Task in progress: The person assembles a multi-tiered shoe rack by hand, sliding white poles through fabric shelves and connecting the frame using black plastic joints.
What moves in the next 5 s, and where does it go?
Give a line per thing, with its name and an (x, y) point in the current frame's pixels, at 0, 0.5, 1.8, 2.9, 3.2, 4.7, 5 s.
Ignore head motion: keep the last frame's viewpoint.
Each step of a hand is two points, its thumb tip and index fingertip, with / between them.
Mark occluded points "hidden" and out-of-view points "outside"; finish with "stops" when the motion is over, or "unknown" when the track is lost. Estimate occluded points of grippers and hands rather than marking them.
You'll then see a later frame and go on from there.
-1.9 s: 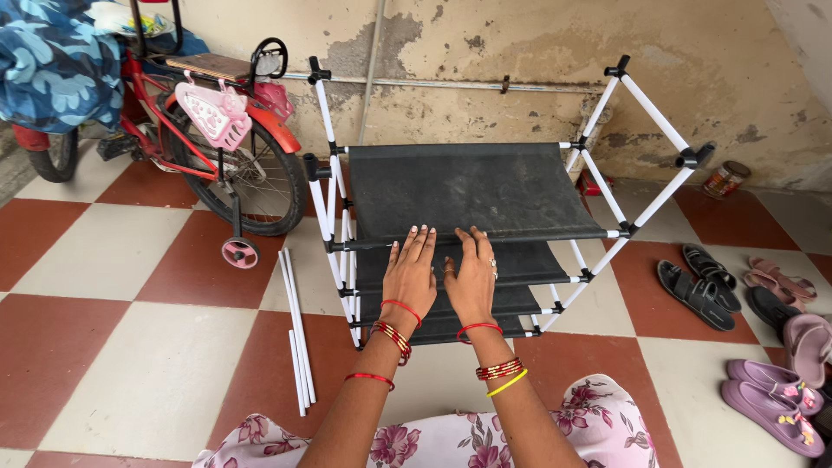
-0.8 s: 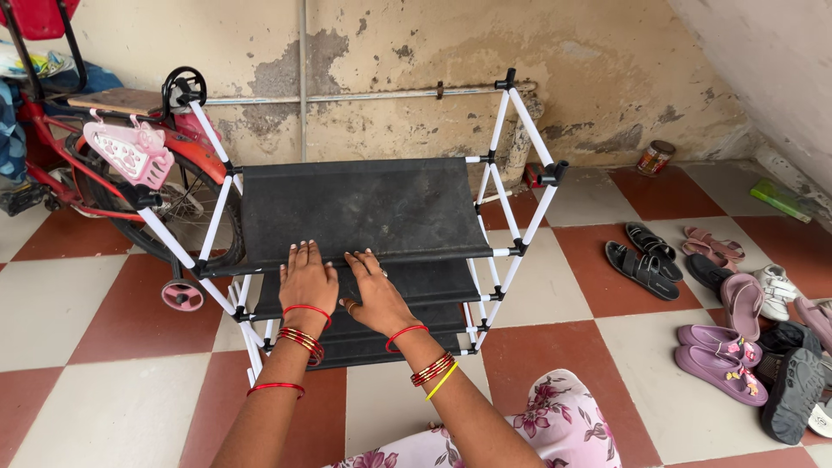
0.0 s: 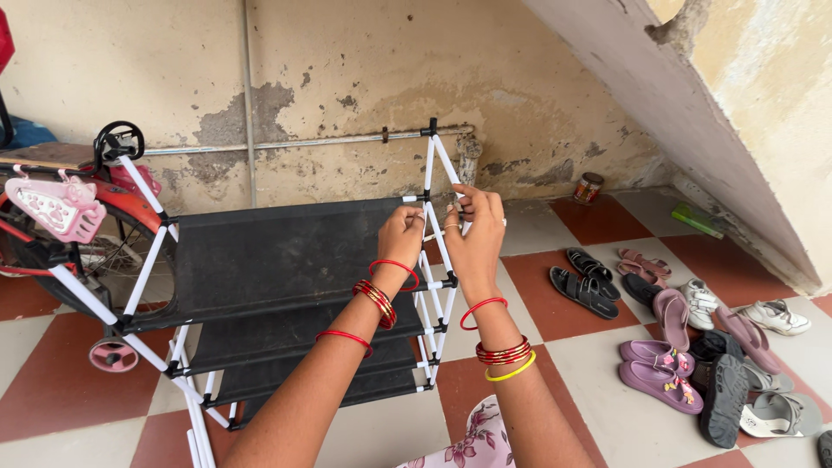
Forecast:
short white pole: (446, 161) (460, 171) (455, 164) (456, 166) (448, 167) (435, 168) (434, 169)
left hand: (418, 216)/(419, 212) (453, 199)/(454, 212) (466, 187)/(468, 200) (466, 185)/(472, 202) (450, 183)/(456, 196) (429, 206)/(419, 215) (430, 205)/(424, 219)
right hand: (454, 209)/(456, 188) (483, 181)/(484, 191) (481, 193)/(474, 203) (483, 203)/(478, 211) (484, 199)/(473, 208) (443, 203)/(439, 203) (442, 205)/(439, 203)

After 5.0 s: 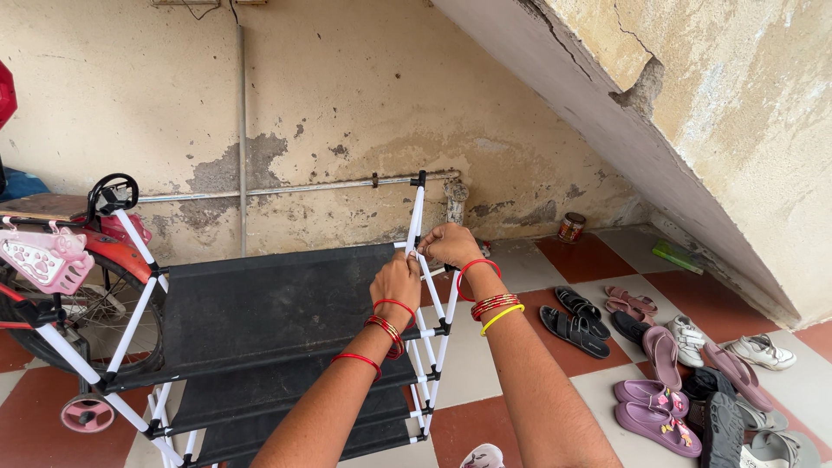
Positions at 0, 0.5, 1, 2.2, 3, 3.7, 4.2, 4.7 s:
short white pole: (415, 222) (413, 223) (415, 222) (413, 220) (406, 213) (416, 220) (394, 211) (312, 190)
left hand: (413, 254)/(408, 266) (408, 253)/(412, 270) (413, 253)/(397, 262) (404, 241)/(409, 262) (389, 239)/(385, 241) (408, 239)/(415, 252) (390, 244)/(406, 255) (324, 254)/(338, 251)
right hand: (426, 252)/(423, 250) (424, 250)/(422, 247) (428, 248)/(426, 244) (431, 251)/(427, 246) (430, 248)/(429, 245) (429, 252)/(426, 246) (429, 231)/(428, 227) (332, 288)/(334, 272)

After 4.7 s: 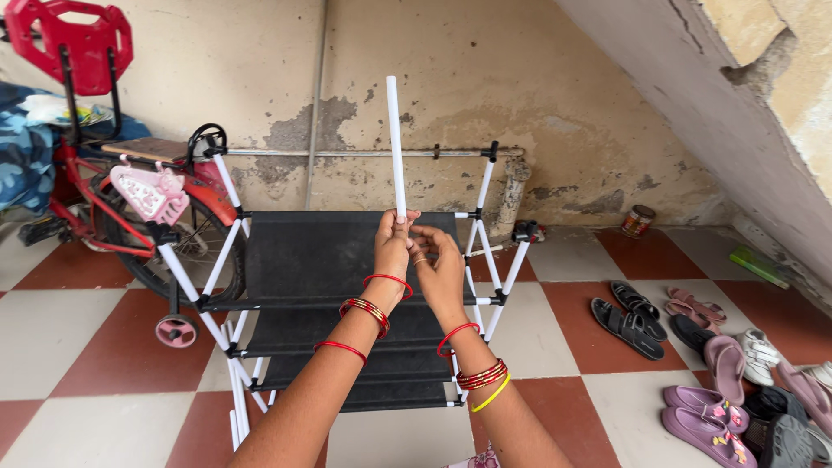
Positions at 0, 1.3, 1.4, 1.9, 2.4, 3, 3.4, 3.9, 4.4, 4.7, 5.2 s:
short white pole: (397, 149) (172, 297) (179, 311) (221, 369) (245, 408) (241, 441) (250, 449) (251, 454) stops
left hand: (402, 214)/(415, 213) (198, 374)/(203, 368) (198, 389)/(204, 379) (231, 424)/(237, 417) (256, 446)/(260, 450) outside outside outside outside outside (248, 426)/(248, 417)
right hand: (411, 246)/(414, 231) (213, 380)/(211, 366) (210, 390)/(208, 376) (239, 424)/(239, 417) (261, 451)/(264, 446) outside outside outside outside (263, 463)/(259, 460) (250, 420)/(243, 413)

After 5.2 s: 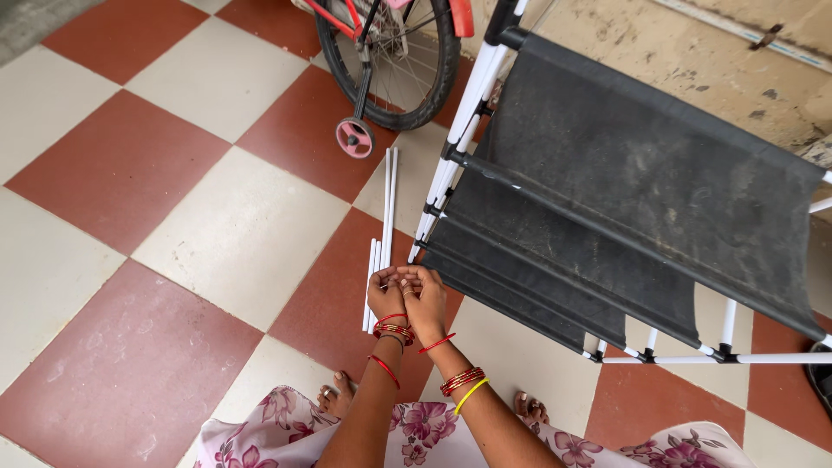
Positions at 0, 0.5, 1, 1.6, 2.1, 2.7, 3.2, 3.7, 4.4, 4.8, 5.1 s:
black three-way plastic connector: (504, 26) (504, 26) (504, 26) (504, 26) (562, 94) (552, 98) (540, 105) (532, 110) (527, 104) (529, 114) (538, 107)
left hand: (391, 279)/(393, 270) (417, 236)/(417, 209) (477, 160)/(460, 94) (499, 160)/(476, 110) (535, 182)/(512, 132) (539, 154)/(522, 116) (535, 158)/(527, 100) (533, 160)/(527, 109) (523, 163)/(526, 121) (524, 164)/(524, 113) (522, 164)/(518, 111)
right hand: (406, 283)/(402, 272) (446, 249)/(442, 225) (499, 197)/(507, 161) (555, 137)/(584, 88) (576, 99)/(595, 73) (558, 104)/(577, 77) (549, 97)/(567, 86) (555, 97)/(539, 68) (573, 103)/(548, 56) (539, 100)/(559, 86) (551, 99)/(548, 64)

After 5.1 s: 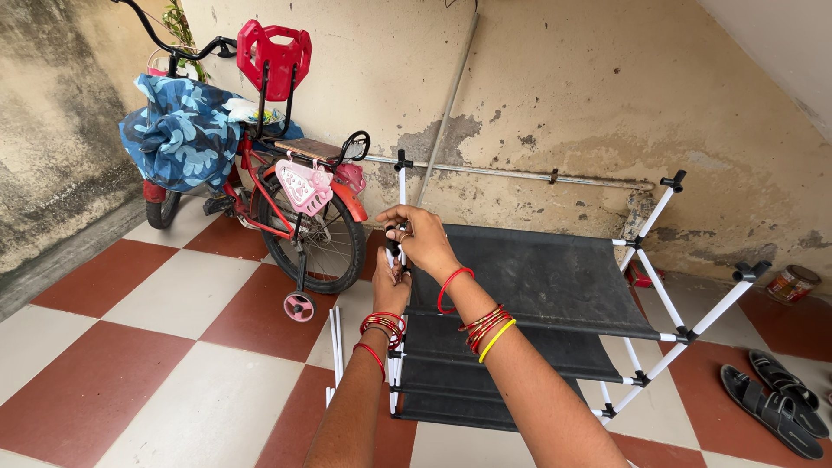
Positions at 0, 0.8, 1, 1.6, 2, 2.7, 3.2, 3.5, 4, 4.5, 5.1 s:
black three-way plastic connector: (394, 241) (389, 227) (387, 217) (353, 262) (341, 314) (348, 375) (333, 414) (335, 429) (328, 444) (328, 456) (322, 454)
left hand: (407, 276)/(392, 245) (409, 276)/(391, 244) (407, 275)/(391, 245) (345, 288)/(342, 271) (319, 322)/(325, 310) (339, 383)/(344, 374) (324, 421)/(329, 419) (328, 434)/(330, 435) (331, 449)/(326, 447) (330, 466)/(326, 461) (334, 438)/(336, 434)
right hand: (389, 235)/(381, 220) (388, 231)/(397, 218) (392, 217)/(396, 207) (372, 263)/(366, 265) (358, 314)/(354, 320) (364, 369)/(363, 377) (384, 405)/(371, 422) (390, 422)/(377, 437) (390, 434)/(381, 450) (374, 446)/(367, 460) (358, 426)/(352, 434)

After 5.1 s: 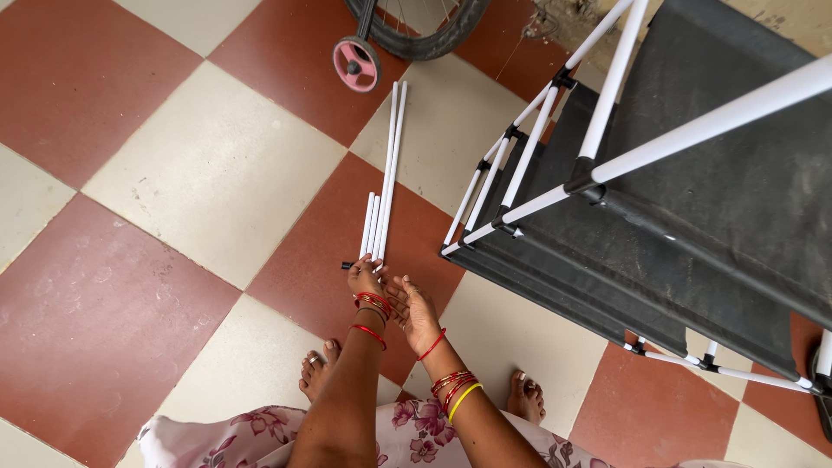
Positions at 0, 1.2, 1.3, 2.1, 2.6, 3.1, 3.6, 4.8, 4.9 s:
left hand: (366, 261)/(369, 256) (537, 244)/(560, 220) (556, 244)/(577, 210) (607, 197)/(657, 131) (583, 155)/(627, 117) (593, 160)/(578, 108) (577, 174)/(584, 116) (570, 190)/(597, 117) (570, 189)/(597, 118)
right hand: (408, 277)/(395, 279) (585, 252)/(567, 244) (612, 249)/(597, 234) (667, 216)/(669, 149) (678, 212)/(662, 177) (724, 142)/(724, 103) outside outside outside

